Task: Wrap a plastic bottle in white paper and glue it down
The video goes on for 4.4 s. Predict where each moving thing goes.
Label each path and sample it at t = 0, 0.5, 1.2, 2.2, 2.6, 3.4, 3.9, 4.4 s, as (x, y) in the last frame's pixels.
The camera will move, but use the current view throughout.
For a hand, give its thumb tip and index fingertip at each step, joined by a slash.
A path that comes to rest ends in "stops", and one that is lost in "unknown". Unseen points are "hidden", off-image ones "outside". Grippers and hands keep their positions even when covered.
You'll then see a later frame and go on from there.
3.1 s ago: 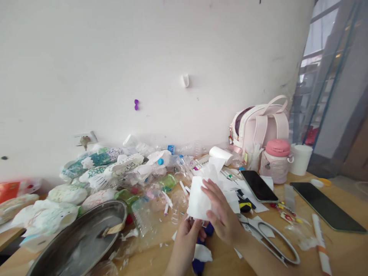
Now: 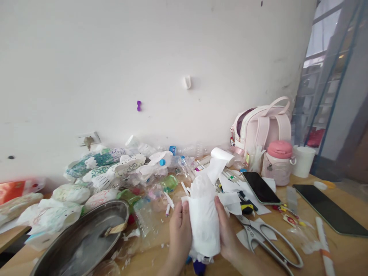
paper-wrapped plastic bottle: (204, 214) (201, 217) (209, 203) (212, 203) (212, 204) (207, 204) (200, 200) (192, 196)
white tissue paper sheet: (204, 226) (203, 230) (209, 215) (214, 214) (211, 215) (206, 216) (192, 206) (193, 206)
left hand: (188, 200)/(193, 209) (196, 206)/(197, 203) (198, 212)/(200, 202) (199, 219)/(202, 215) (212, 226)/(210, 212) (217, 229)/(213, 207) unknown

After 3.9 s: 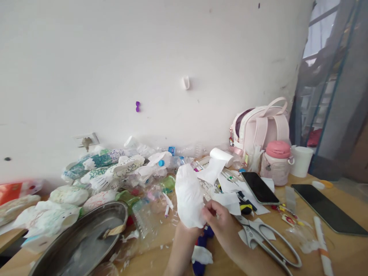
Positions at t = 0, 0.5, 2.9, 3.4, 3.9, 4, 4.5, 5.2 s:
paper-wrapped plastic bottle: (198, 201) (190, 197) (199, 204) (200, 205) (204, 205) (208, 203) (188, 219) (178, 218)
right hand: (202, 207)/(208, 216) (201, 207)/(206, 218) (213, 195)/(198, 198) (207, 207)/(195, 197) (214, 198)/(201, 199) (216, 197)/(203, 195) (187, 245)/(197, 195) (183, 252)/(183, 215)

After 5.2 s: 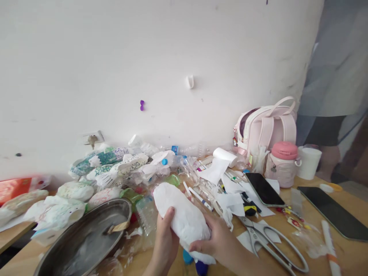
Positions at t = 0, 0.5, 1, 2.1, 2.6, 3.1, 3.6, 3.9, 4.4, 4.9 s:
paper-wrapped plastic bottle: (183, 217) (183, 221) (188, 212) (192, 206) (189, 207) (187, 206) (187, 208) (188, 206) (189, 205) (187, 207)
left hand: (172, 205)/(173, 193) (175, 211)/(172, 196) (186, 219)/(185, 195) (174, 216)/(186, 191) (190, 213)/(192, 200) (186, 210)/(179, 195) (181, 208)/(181, 197) (175, 207)/(182, 197) (189, 212)/(181, 196) (190, 212)/(182, 199)
right hand: (188, 251)/(188, 215) (194, 235)/(188, 219) unknown

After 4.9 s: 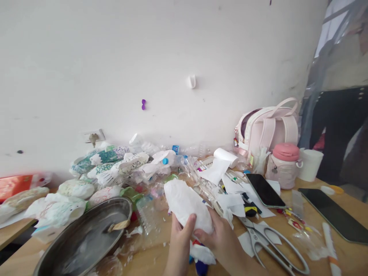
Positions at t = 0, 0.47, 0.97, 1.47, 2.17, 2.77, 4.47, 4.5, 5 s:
paper-wrapped plastic bottle: (188, 207) (189, 206) (193, 203) (189, 203) (201, 217) (205, 219) (192, 218) (192, 218) (199, 216)
white tissue paper sheet: (235, 187) (235, 187) (235, 187) (235, 187) (234, 187) (234, 187) (223, 201) (224, 201) (227, 210)
left hand: (191, 211)/(183, 199) (185, 209)/(181, 194) (202, 224)/(186, 194) (189, 216)/(186, 195) (191, 232)/(199, 210) (195, 238)/(200, 207) (180, 226)/(190, 218) (179, 226)/(191, 217) (193, 235)/(202, 215)
right hand: (194, 229)/(198, 202) (196, 224)/(197, 201) (204, 217)/(197, 204) (228, 191)/(231, 184) unknown

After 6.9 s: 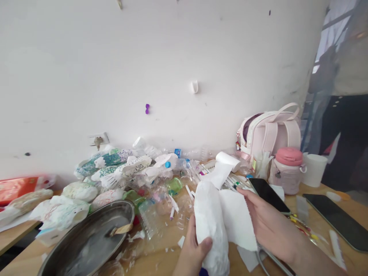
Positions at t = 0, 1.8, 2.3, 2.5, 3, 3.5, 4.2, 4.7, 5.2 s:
paper-wrapped plastic bottle: (210, 227) (207, 224) (203, 222) (194, 218) (203, 228) (200, 231) (196, 232) stops
white tissue paper sheet: (237, 219) (206, 212) (201, 208) (192, 209) (202, 225) (199, 228) (195, 233) (194, 230) (195, 235)
right hand: (232, 189)/(219, 183) (204, 204)/(212, 188) (199, 207)/(211, 186) (190, 219)/(199, 190) (207, 191)/(205, 200) (206, 197)/(206, 204) (201, 265)/(181, 224) (195, 247)/(198, 198) (204, 203)/(196, 194)

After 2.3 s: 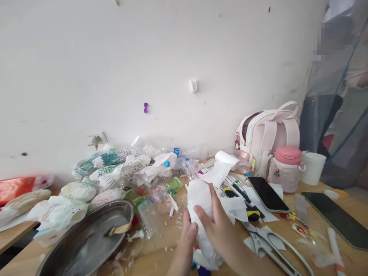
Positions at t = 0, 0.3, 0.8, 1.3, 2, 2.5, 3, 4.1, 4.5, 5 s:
paper-wrapped plastic bottle: (202, 221) (193, 218) (202, 228) (199, 230) (195, 232) (194, 231) (194, 233) (190, 234) (191, 235) (194, 235)
white tissue paper sheet: (200, 207) (190, 209) (201, 224) (198, 227) (194, 233) (193, 230) (194, 234) (190, 234) (191, 235) (194, 235)
right hand: (198, 206)/(210, 185) (189, 219)/(198, 189) (206, 190)/(204, 199) (205, 196)/(205, 203) (199, 265)/(179, 223) (194, 247)/(196, 197) (203, 203)/(195, 193) (200, 207)/(202, 219) (205, 209)/(202, 210) (206, 209)/(201, 214)

